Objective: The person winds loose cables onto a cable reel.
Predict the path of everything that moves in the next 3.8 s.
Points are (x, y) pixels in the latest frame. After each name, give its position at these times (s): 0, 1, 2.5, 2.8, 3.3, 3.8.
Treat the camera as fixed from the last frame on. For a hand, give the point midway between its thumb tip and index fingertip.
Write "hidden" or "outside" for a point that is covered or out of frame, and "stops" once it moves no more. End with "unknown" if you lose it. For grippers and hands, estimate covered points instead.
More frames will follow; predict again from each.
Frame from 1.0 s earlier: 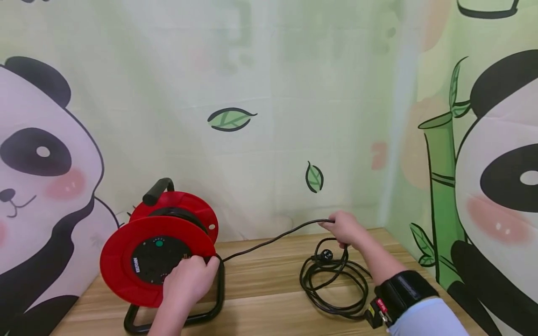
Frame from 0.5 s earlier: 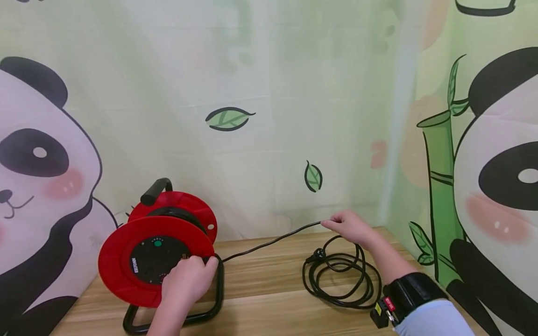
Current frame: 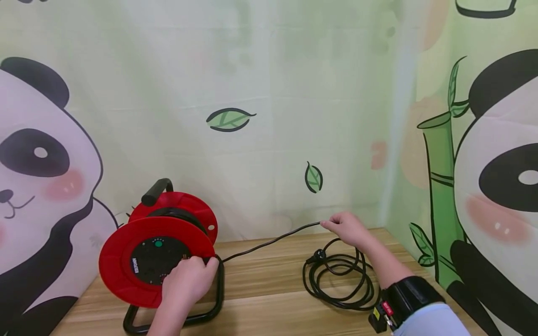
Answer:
black power cable with plug: (337, 265) (329, 268) (301, 277) (296, 277) (286, 281) (275, 284)
left hand: (212, 262) (210, 279) unknown
right hand: (321, 223) (307, 229) (278, 242) (273, 244) (263, 247) (253, 248)

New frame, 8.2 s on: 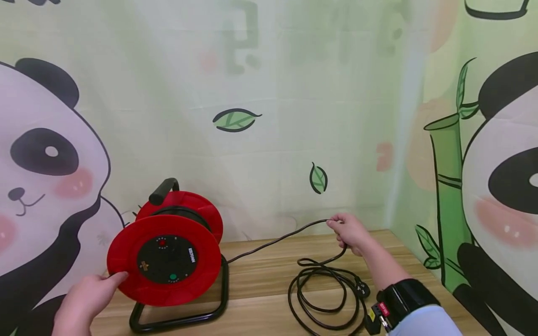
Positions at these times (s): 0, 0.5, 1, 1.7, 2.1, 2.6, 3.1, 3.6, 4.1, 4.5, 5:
black power cable with plug: (324, 273) (327, 275) (329, 276) (325, 276) (323, 275) (318, 275) (312, 276) (304, 277) (298, 279) (292, 282) (285, 286)
right hand: (320, 219) (320, 220) (317, 225) (306, 229) (300, 229) (293, 231) (285, 234) (277, 236) (269, 240) (262, 243) (252, 249)

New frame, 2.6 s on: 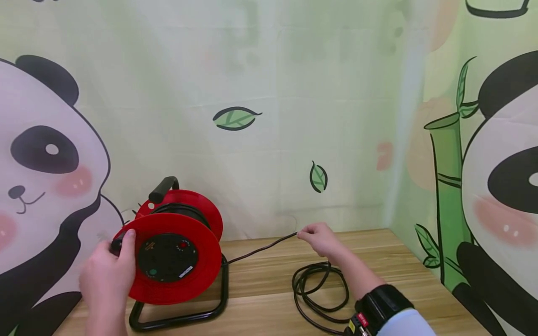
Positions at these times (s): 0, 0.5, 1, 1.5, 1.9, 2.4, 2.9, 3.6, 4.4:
black power cable with plug: (318, 273) (312, 274) (304, 275) (298, 278) (292, 280) (284, 284) (276, 286) (266, 291) (282, 289)
left hand: (133, 235) (148, 227) (161, 223) (174, 225) (187, 228) (201, 235) (211, 244) (216, 258) (216, 258)
right hand: (292, 230) (285, 233) (277, 235) (269, 238) (262, 242) (252, 248) (241, 251) (233, 256) (248, 255)

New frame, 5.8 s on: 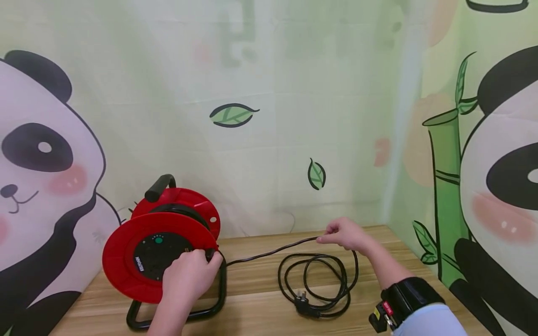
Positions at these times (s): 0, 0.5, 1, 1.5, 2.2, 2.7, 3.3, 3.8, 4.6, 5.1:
black power cable with plug: (315, 266) (332, 263) (333, 265) (332, 266) (327, 267) (323, 269) (318, 271) (312, 275) (304, 282) (298, 285)
left hand: (213, 257) (213, 256) (213, 256) (213, 258) (212, 265) (212, 273) (211, 279) (205, 287) (192, 293) (180, 293)
right hand: (315, 236) (326, 228) (326, 228) (324, 229) (317, 230) (311, 233) (305, 235) (297, 238) (284, 242) (275, 245)

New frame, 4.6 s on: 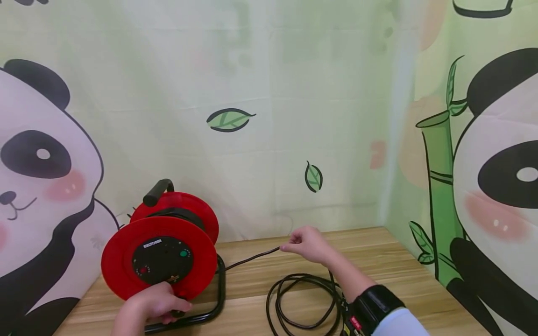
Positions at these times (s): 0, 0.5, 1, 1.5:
black power cable with plug: (303, 284) (296, 287) (288, 291) (278, 295)
left hand: (190, 297) (179, 297) (165, 297) (152, 295)
right hand: (282, 244) (273, 247) (263, 248) (253, 249)

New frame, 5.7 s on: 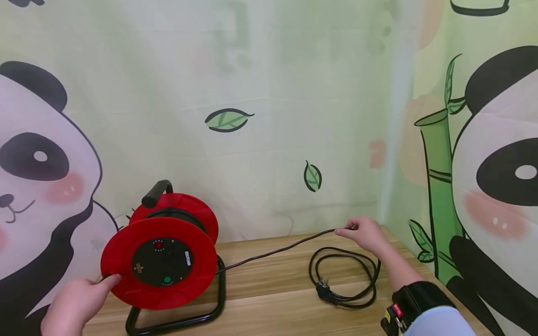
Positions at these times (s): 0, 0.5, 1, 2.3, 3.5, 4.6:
black power cable with plug: (341, 261) (340, 261) (336, 263) (320, 266) (299, 271) (279, 278)
right hand: (332, 228) (331, 231) (327, 233) (312, 235) (292, 240) (270, 247)

